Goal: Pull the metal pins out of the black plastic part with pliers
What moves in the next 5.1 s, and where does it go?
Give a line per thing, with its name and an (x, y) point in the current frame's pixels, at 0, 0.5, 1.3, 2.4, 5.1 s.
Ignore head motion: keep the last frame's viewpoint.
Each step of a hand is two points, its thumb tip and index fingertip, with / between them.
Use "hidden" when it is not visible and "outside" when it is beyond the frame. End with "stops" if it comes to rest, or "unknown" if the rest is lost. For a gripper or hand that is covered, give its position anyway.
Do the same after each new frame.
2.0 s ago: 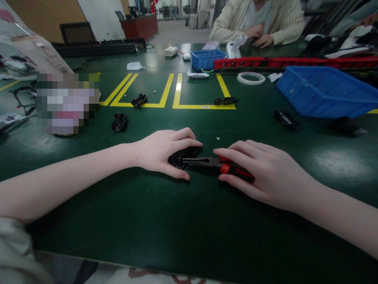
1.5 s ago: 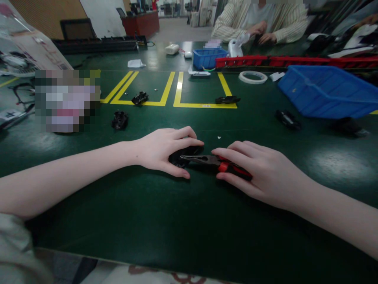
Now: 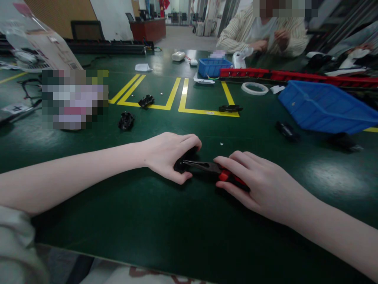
red and black needle-nose pliers: (218, 171) (216, 170) (218, 169) (217, 171) (232, 161)
right hand: (220, 181)/(214, 163) (219, 180)/(213, 162) (221, 179)/(215, 162) (217, 180)/(211, 163) (231, 171)/(227, 149)

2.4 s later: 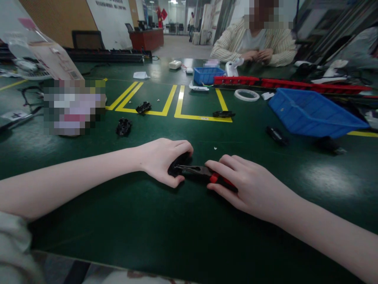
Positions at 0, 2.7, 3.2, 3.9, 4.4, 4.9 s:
red and black needle-nose pliers: (210, 174) (224, 164) (226, 156) (226, 164) (223, 166) (218, 167)
right hand: (210, 183)/(205, 166) (224, 174)/(220, 153) (224, 163)/(229, 141) (227, 161)/(226, 145) (218, 179)/(222, 153) (218, 177)/(214, 154)

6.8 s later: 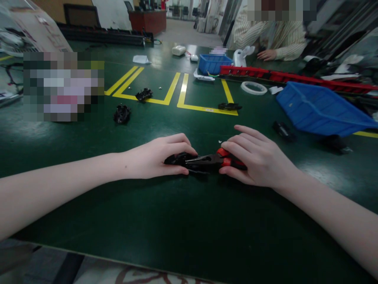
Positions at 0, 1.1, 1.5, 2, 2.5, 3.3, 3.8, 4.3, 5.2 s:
red and black needle-nose pliers: (221, 159) (220, 157) (221, 157) (222, 159) (221, 160) (220, 159) (223, 159) (229, 160) (234, 154)
left hand: (186, 170)/(197, 158) (187, 170)/(198, 158) (188, 170)/(197, 158) (188, 170)/(198, 157) (188, 169)/(197, 158) (187, 169)/(198, 157) (187, 170)/(198, 157) (186, 171)/(198, 158) (183, 163)/(201, 147)
right hand: (218, 168)/(220, 150) (228, 154)/(220, 149) (229, 155)/(223, 147) (234, 154)/(224, 148) (231, 154)/(222, 152) (231, 155)/(222, 152) (233, 154)/(224, 152) (239, 155)/(231, 151) (244, 153)/(239, 143)

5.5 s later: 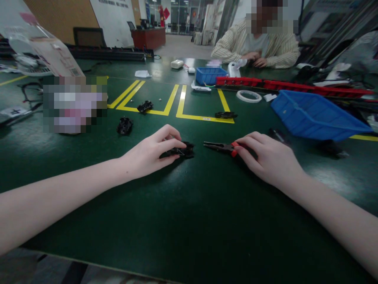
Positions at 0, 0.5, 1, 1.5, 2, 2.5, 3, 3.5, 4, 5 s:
black plastic part with metal pins: (179, 151) (178, 150) (183, 152) (182, 151) (184, 151) (186, 152) (191, 157) (194, 159) (195, 162) (183, 155)
left hand: (177, 155)/(185, 148) (176, 154)/(181, 151) (178, 154)/(186, 153) (183, 157)/(187, 159) (184, 158)/(189, 158) (181, 159)/(194, 142) (186, 170)/(199, 142) (186, 172)/(201, 142) (187, 175)/(204, 142) (187, 162)/(193, 149)
right hand: (237, 147)/(236, 144) (231, 151)/(226, 140) (220, 159)/(212, 153) (192, 156)/(190, 157) (192, 158)/(189, 161) (201, 156)/(197, 156) (204, 156)/(203, 159) (204, 157)/(202, 160) (206, 159)/(204, 162) (191, 156)/(190, 160)

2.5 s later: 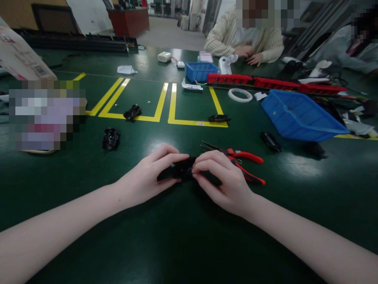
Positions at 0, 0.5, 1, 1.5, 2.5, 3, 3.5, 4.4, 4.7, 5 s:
red and black needle-nose pliers: (230, 156) (230, 156) (230, 156) (230, 156) (230, 156) (230, 156) (230, 156) (232, 157) (234, 157) (239, 161)
black plastic part with metal pins: (181, 170) (187, 180) (190, 186) (192, 190) (178, 171) (175, 172) (181, 166) (183, 158) (184, 157) (181, 163)
left hand: (175, 175)/(189, 157) (183, 193)/(195, 163) (183, 199)/(197, 168) (184, 201)/(201, 169) (183, 178)/(187, 163) (184, 178)/(188, 164) (181, 174)/(187, 169) (190, 178)/(191, 142) (185, 177)/(197, 139) (184, 179)/(194, 149)
right hand: (197, 173)/(193, 175) (201, 179)/(200, 185) (201, 182)/(199, 188) (204, 185)/(202, 192) (186, 172)/(185, 176) (185, 171)/(185, 175) (190, 171)/(189, 171) (240, 167)/(245, 151) (243, 168)/(248, 150) (247, 171)/(249, 148)

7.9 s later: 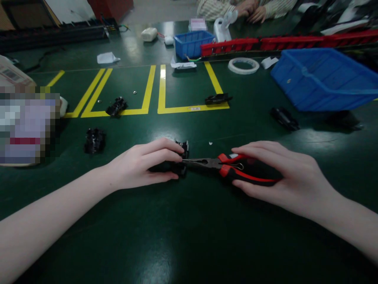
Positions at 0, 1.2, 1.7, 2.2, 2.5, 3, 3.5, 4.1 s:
left hand: (174, 175)/(182, 163) (176, 173)/(183, 164) (177, 173)/(185, 164) (177, 172)/(186, 163) (177, 170)/(188, 162) (178, 173)/(185, 168) (178, 168)/(186, 164) (180, 168)/(184, 158)
right hand: (236, 177)/(232, 153) (240, 176)/(236, 151) (237, 180)/(235, 153) (234, 180)/(230, 155) (232, 182)/(232, 160) stops

